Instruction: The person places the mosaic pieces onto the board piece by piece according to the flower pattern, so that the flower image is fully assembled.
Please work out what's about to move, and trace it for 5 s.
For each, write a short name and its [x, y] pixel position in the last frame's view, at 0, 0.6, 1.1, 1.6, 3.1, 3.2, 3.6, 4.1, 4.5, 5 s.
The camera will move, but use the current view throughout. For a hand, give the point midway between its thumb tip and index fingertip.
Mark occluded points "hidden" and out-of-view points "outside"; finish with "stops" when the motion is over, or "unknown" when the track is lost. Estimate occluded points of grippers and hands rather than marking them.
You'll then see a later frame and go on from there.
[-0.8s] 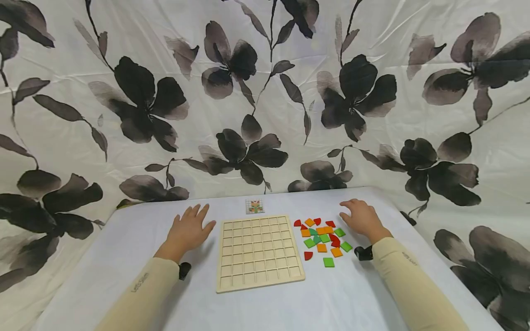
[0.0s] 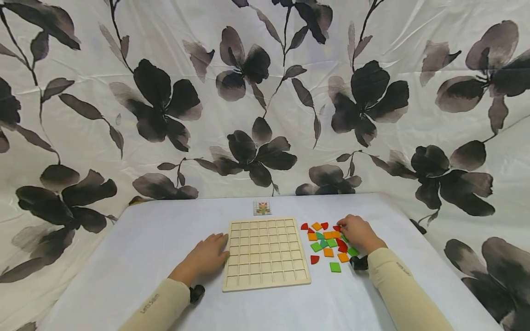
red quarter-circle tile: [337, 228] [337, 227] [312, 215] [271, 220] [254, 233] stops
red quarter-circle tile: [304, 226] [304, 226] [304, 226] hidden hidden hidden [303, 227] [301, 224] [277, 227] [273, 232]
right hand: [330, 228] [329, 227] [299, 214] [261, 219] [273, 222] [282, 220] [295, 227] [291, 224] [268, 224] [264, 229]

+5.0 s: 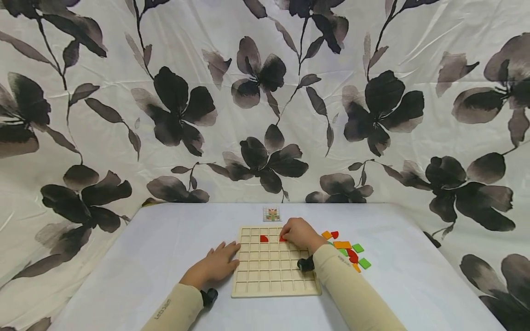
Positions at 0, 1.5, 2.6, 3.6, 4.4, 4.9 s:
red triangle tile: hidden [320, 238] [272, 238] stops
right hand: [274, 235] [312, 238] [264, 238] [266, 236] [317, 231] [313, 234]

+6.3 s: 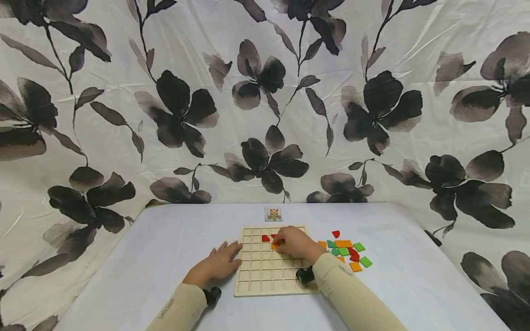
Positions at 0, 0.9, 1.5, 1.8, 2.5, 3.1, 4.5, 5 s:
orange square tile: [340, 244] [340, 244] [339, 243] [338, 242] [307, 237] [285, 243] stops
orange square tile: [347, 244] [347, 244] [347, 244] [347, 244] [347, 244] [347, 244] [348, 245] [341, 234]
right hand: [267, 245] [325, 239] [328, 243] [328, 242] [299, 233] [276, 238] [337, 244] [331, 240]

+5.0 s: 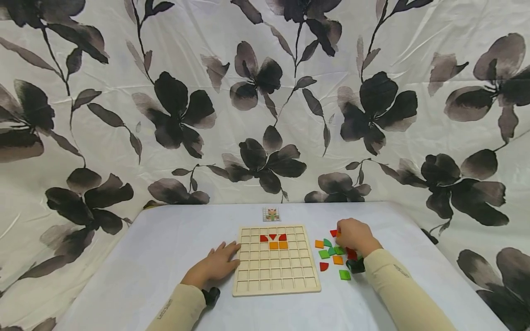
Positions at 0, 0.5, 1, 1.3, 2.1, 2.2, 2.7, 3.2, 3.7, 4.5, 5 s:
orange square tile: [339, 234] [287, 237] [265, 242] stops
orange square tile: [319, 244] [319, 244] [319, 244] [319, 244] [319, 244] [319, 244] [319, 244] [319, 244] [320, 243] [276, 252] [274, 254]
right hand: [329, 239] [277, 237] [255, 243] [254, 246] [257, 246] [260, 244] [296, 234] [314, 239] [309, 244] [267, 252] [265, 253]

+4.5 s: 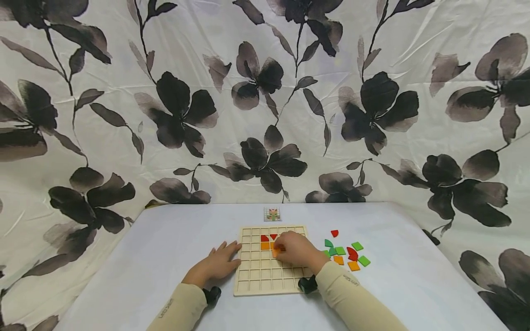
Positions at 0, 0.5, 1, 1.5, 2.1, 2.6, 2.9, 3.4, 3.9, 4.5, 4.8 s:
teal quarter-circle tile: [329, 244] [329, 244] [329, 244] [328, 243] [327, 243] [321, 243] [308, 243] [289, 248] [285, 249] stops
right hand: [268, 251] [266, 253] [270, 255] [301, 239] [319, 242] [314, 240] [301, 240] [281, 244] stops

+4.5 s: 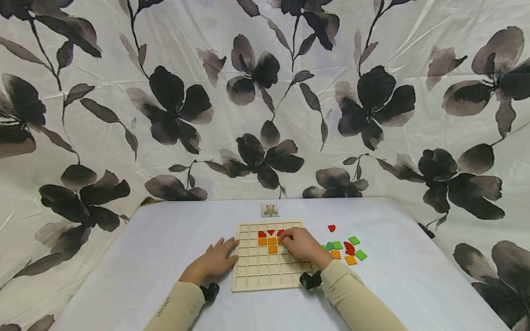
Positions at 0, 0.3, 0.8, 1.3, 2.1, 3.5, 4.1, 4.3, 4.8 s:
teal quarter-circle tile: [330, 246] [330, 246] [330, 246] [330, 246] [329, 244] [320, 242] [284, 243] [276, 246] [262, 250]
right hand: [274, 239] [276, 242] [274, 246] [276, 245] [318, 242] [311, 240] [276, 238] [267, 240] [253, 244]

